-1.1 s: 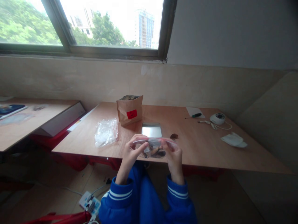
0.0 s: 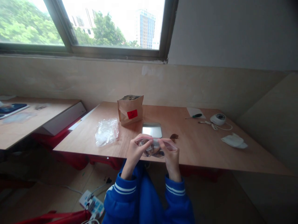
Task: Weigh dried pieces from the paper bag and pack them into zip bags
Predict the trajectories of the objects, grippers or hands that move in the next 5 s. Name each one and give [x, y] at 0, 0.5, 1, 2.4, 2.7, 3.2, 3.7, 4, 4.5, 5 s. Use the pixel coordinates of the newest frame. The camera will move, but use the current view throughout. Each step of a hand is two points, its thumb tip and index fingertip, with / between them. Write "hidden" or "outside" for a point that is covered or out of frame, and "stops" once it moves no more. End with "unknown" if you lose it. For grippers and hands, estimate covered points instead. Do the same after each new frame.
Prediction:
clear zip bag filled with dried pieces: [154, 148] [154, 148] [152, 147] [153, 148] [157, 151] [161, 142] [178, 123] [177, 127] stops
dark brown dried pieces: [174, 137] [174, 137] [174, 137] [174, 137] [174, 137] [174, 137] [174, 137] [172, 134] [152, 125] [136, 117]
left hand: [153, 141]/[153, 140] [151, 140]/[151, 140] [151, 141]/[151, 141] [151, 141]/[151, 142] [154, 141]/[156, 144] [138, 128]/[153, 133] [127, 130]/[128, 128] [130, 120]/[117, 114] [126, 122]/[121, 118] [127, 123]/[122, 119]
right hand: [159, 141]/[158, 142] [155, 142]/[155, 135] [154, 140]/[154, 141] [155, 140]/[155, 141] [176, 138]/[163, 145] [169, 140]/[169, 139] [182, 119]/[185, 121] [172, 135]/[172, 131] [152, 131]/[152, 125] [138, 112]/[133, 112]

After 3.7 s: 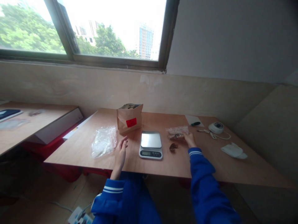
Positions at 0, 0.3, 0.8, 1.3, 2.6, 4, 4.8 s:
brown paper bag with red label: [129, 119] [129, 119] [130, 121] [128, 125] [132, 123] [130, 126] [133, 124]
dark brown dried pieces: [173, 147] [172, 145] [152, 136] [137, 131] stops
left hand: [125, 140]/[127, 137] [129, 129]/[115, 123] [125, 131]/[120, 126] stops
right hand: [181, 128]/[184, 130] [171, 144]/[171, 140] [151, 140]/[151, 133] [137, 121]/[132, 121] [159, 135]/[159, 135] [136, 129]/[130, 126] [148, 145]/[143, 142]

